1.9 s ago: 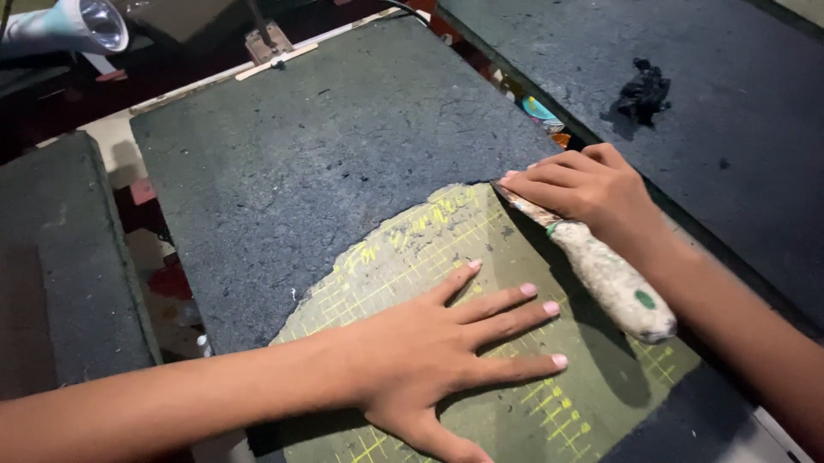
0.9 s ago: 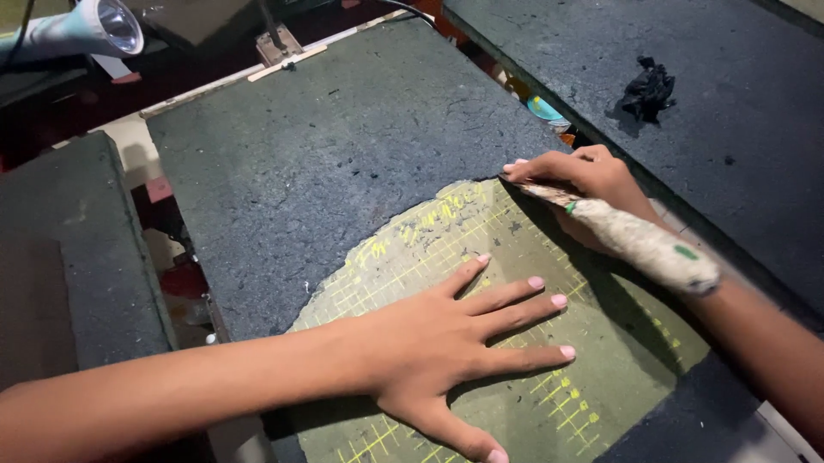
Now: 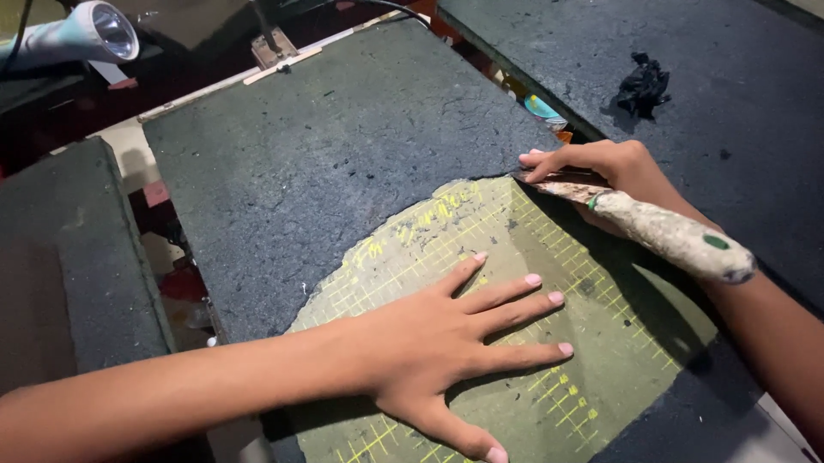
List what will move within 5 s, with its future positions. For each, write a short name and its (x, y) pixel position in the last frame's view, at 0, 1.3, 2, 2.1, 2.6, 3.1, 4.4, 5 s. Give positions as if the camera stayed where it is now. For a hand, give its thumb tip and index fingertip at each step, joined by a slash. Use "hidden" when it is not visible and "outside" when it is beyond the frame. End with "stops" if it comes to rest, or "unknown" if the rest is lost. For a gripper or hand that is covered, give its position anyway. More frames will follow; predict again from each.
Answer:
putty knife with worn white and green handle: (612, 207) (590, 220) (588, 225) (584, 207) (617, 207) (588, 219) (581, 218) (627, 197)
right hand: (568, 204)/(532, 183) (542, 174)/(528, 188) (536, 193)/(524, 188) (525, 197)/(523, 185) (543, 197)/(540, 187) (533, 194)/(529, 184) (524, 202)/(528, 187) (552, 190)/(553, 187)

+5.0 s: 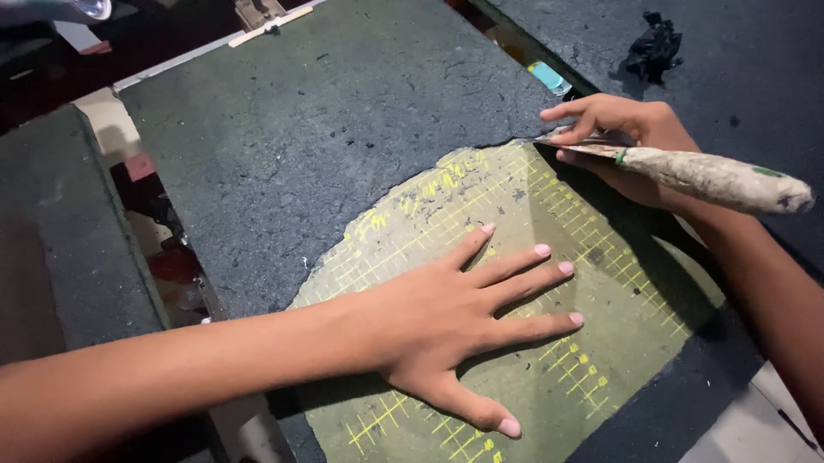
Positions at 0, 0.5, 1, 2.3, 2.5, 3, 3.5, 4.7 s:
putty knife with worn white and green handle: (641, 161) (635, 152) (633, 139) (668, 118) (674, 130) (649, 139) (657, 150) (678, 98)
right hand: (562, 156)/(563, 152) (556, 152)/(571, 146) (549, 135)/(554, 135) (576, 131)/(588, 136) (582, 143)/(587, 141) (568, 137)/(568, 133) (573, 153)/(575, 146) (578, 123)/(583, 128)

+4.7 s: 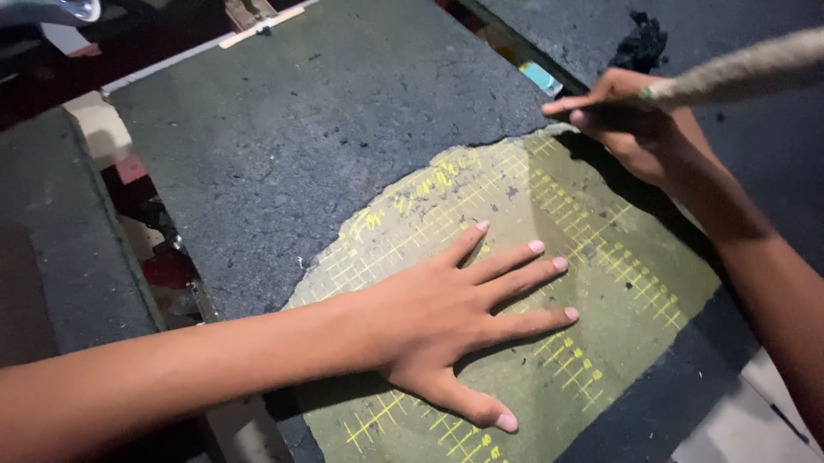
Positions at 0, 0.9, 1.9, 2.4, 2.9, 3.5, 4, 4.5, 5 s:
putty knife with worn white and green handle: (666, 93) (644, 118) (679, 111) (653, 128) (681, 113) (646, 135) (666, 89) (691, 83) (643, 110)
right hand: (569, 117)/(574, 123) (562, 121)/(559, 125) (589, 125)/(593, 125) (576, 134)/(580, 134) (590, 130)/(595, 131) (572, 132)/(581, 126) (581, 112)/(603, 120) (594, 115)/(608, 114) (577, 112)/(580, 117)

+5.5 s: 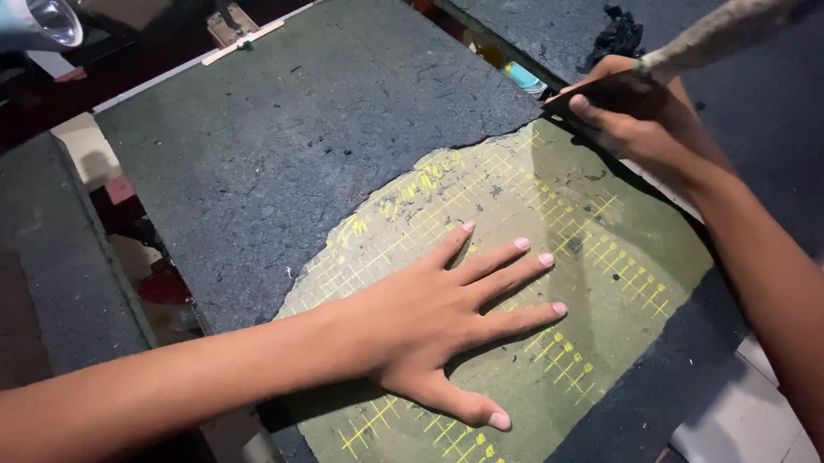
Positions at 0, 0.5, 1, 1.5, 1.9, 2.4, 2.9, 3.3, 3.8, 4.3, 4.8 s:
putty knife with worn white and green handle: (662, 62) (696, 79) (661, 91) (663, 68) (663, 65) (634, 85) (658, 74) (693, 53) (635, 96) (611, 123) (582, 143)
right hand: (567, 107)/(571, 109) (599, 108)/(595, 103) (577, 120)/(586, 122) (574, 113)/(596, 119) (573, 110)/(599, 114) (563, 112)/(571, 118) (565, 98)/(569, 101) (589, 100)/(593, 97) (561, 120)/(569, 124) (572, 115)/(546, 110) (553, 107)/(538, 103)

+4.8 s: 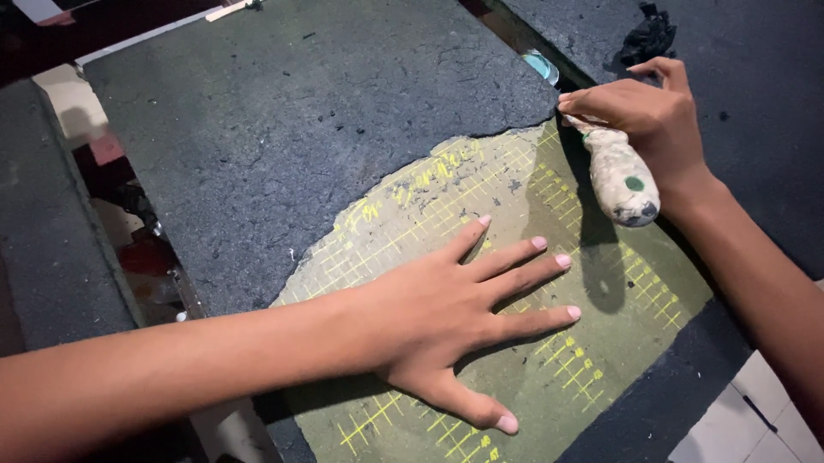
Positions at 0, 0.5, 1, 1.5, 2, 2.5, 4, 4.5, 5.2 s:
putty knife with worn white and green handle: (606, 145) (737, 63) (679, 141) (575, 228) (516, 274) (520, 271) (523, 290) (515, 298) (524, 285)
left hand: (504, 433)/(579, 313) (507, 430)/(580, 312) (508, 433)/(583, 314) (513, 443)/(580, 302) (561, 330)/(563, 188) (558, 305)/(558, 220) (562, 337)/(549, 249) (556, 340)/(544, 246) (570, 329)/(551, 247)
right hand: (580, 105)/(566, 99) (645, 35)/(649, 39) (596, 104)/(608, 84) (546, 169)/(542, 153) (517, 205)/(524, 161) (600, 178)/(550, 130) (686, 51)/(698, 38) (724, 57)/(727, 46) (677, 64)/(689, 47)

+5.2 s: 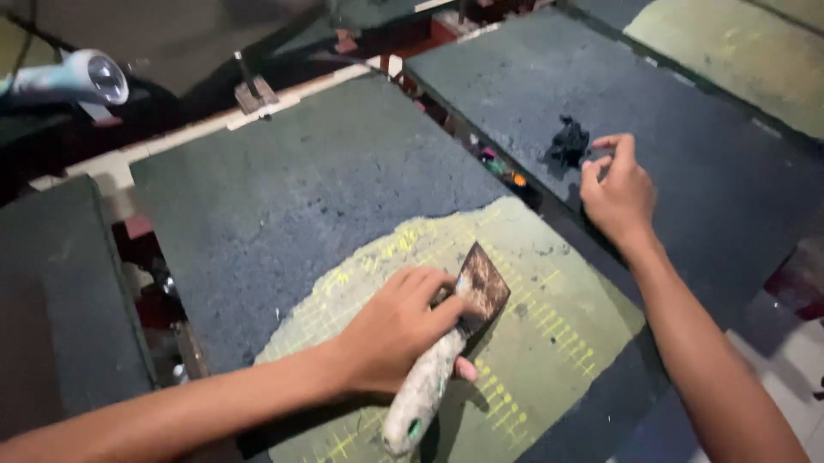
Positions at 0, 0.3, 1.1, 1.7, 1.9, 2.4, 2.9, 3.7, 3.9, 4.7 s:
putty knife with worn white and green handle: (451, 343) (445, 342) (450, 330) (442, 318) (431, 301) (443, 286) (470, 270) (479, 280) (486, 276) (495, 238)
left hand: (481, 378)/(473, 313) (475, 374)/(467, 307) (484, 353)/(469, 296) (478, 344)/(456, 273) (468, 318)/(436, 258) (439, 293)/(436, 242) (412, 283)/(419, 236) (423, 294)/(430, 214) (426, 301)/(425, 211) (426, 306)/(418, 215)
right hand: (591, 164)/(599, 151) (584, 168)/(592, 153) (574, 166)/(579, 167) (574, 187)/(593, 179) (539, 231)/(509, 174) (456, 261)/(442, 245) (460, 241)/(449, 231) (448, 238)/(459, 236) (447, 240)/(461, 236) (450, 230)/(458, 223)

